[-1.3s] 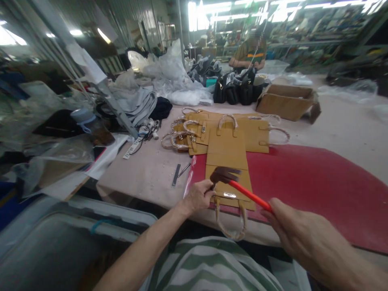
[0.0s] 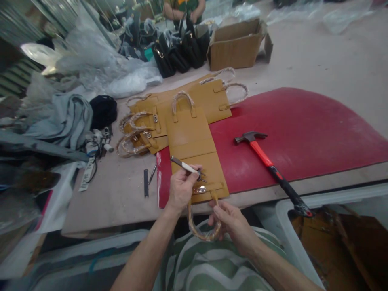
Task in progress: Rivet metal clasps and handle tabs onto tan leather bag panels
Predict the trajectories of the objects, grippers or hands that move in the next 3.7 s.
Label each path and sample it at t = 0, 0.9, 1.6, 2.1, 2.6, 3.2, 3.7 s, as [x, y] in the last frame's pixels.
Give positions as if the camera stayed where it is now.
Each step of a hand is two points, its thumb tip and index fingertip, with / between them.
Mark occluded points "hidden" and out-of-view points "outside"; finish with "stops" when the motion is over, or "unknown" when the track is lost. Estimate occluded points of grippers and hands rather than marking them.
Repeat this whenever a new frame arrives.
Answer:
metal punch with white band: [187, 167] [192, 161] [189, 165] [191, 162] [196, 169] [213, 177] [216, 179]
left hand: [197, 172]/[196, 169] [204, 167]/[204, 166] [202, 173]/[204, 171] [205, 170]/[206, 169] [209, 177]/[210, 173] [215, 183]/[218, 181] [217, 185]/[219, 183]
right hand: [213, 205]/[210, 210] [216, 186]/[213, 191] [212, 188]/[212, 197] [214, 194]/[210, 195] [214, 193]/[213, 197] [215, 203]/[214, 209] [270, 176]/[274, 174]

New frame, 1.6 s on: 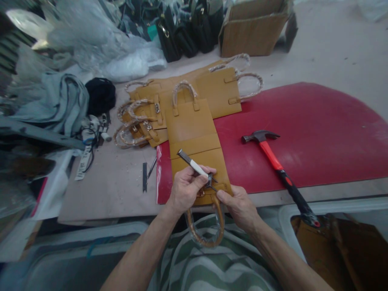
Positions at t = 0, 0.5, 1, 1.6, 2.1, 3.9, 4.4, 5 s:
metal punch with white band: [195, 165] [196, 162] [201, 168] [217, 177] [221, 178] hidden hidden hidden
left hand: [208, 174]/[209, 172] [211, 171]/[212, 170] [215, 179]/[216, 175] [219, 184]/[223, 182] [221, 187]/[224, 185] unknown
right hand: [217, 191]/[215, 199] [219, 198]/[214, 197] [219, 197]/[217, 200] [218, 206]/[217, 211] [279, 181]/[285, 179] unknown

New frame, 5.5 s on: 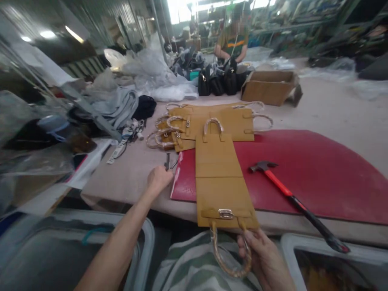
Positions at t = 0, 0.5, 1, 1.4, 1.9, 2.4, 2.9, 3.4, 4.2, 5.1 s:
tan leather bag panel with handles: [219, 171] [209, 175] [205, 174] [213, 158] stops
dark flat steel chisel: [162, 173] [162, 173] [162, 173] [162, 173] [162, 173] [162, 173] [162, 173] [162, 168] [159, 168] [191, 175]
left hand: [170, 171]/[169, 176] [171, 184]/[170, 186] [180, 217]/[175, 213] [193, 194]/[193, 195] [206, 191]/[205, 193] [197, 192]/[204, 198] [196, 198]/[206, 196] [163, 175]/[161, 173] [164, 171]/[160, 170] [196, 178]/[195, 174]
right hand: [243, 229]/[241, 228] [223, 232]/[219, 229] [211, 225]/[212, 232] [235, 191]/[239, 191] [225, 190]/[226, 193] [236, 193]/[229, 200] [236, 194]/[229, 185] [228, 195]/[224, 186] stops

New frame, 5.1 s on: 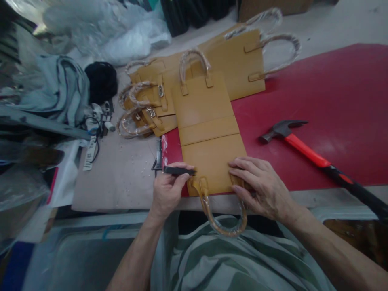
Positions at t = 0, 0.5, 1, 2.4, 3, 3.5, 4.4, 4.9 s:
red and black claw hammer: [327, 166] [327, 166] [327, 166] [327, 166] [327, 166] [322, 176] hidden [320, 164]
dark flat steel chisel: [179, 171] [201, 180] [202, 183] [208, 183] [210, 181] [210, 182] [211, 178] [209, 183]
left hand: [187, 173]/[185, 167] [207, 184]/[205, 177] [207, 185]/[206, 179] [211, 183]/[215, 180] [213, 180]/[216, 178] stops
right hand: [235, 186]/[230, 173] [235, 186]/[229, 174] [235, 186]/[230, 175] [235, 185]/[229, 173] [278, 168]/[276, 156] [317, 175]/[331, 183] unknown

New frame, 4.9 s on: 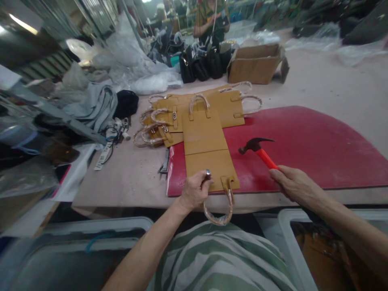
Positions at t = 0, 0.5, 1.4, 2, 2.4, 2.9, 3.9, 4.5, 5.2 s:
dark flat steel chisel: [207, 175] [203, 175] [205, 176] [207, 178] [194, 171] [201, 173] [206, 177] [205, 181] [187, 174]
left hand: [210, 180]/[211, 178] [207, 178]/[208, 176] [210, 177]/[211, 176] [212, 178]/[214, 177] [202, 171]/[200, 171] [207, 174]/[207, 173] [211, 178]/[213, 177] [211, 181]/[212, 178] [195, 174]/[193, 172]
right hand: [270, 167]/[279, 180] [222, 186]/[221, 178] stops

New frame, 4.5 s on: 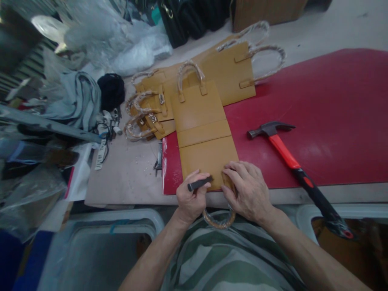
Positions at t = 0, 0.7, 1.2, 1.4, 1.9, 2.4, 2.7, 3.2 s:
dark flat steel chisel: [200, 183] [178, 175] [196, 178] [198, 177] [200, 174] [199, 173] [201, 174] [203, 175]
left hand: [207, 182]/[208, 179] [187, 174]/[186, 171] [203, 179]/[203, 173] [204, 179]/[205, 174] [206, 176]/[209, 173] [205, 176]/[208, 174] [207, 176]/[210, 173] [209, 176]/[212, 174]

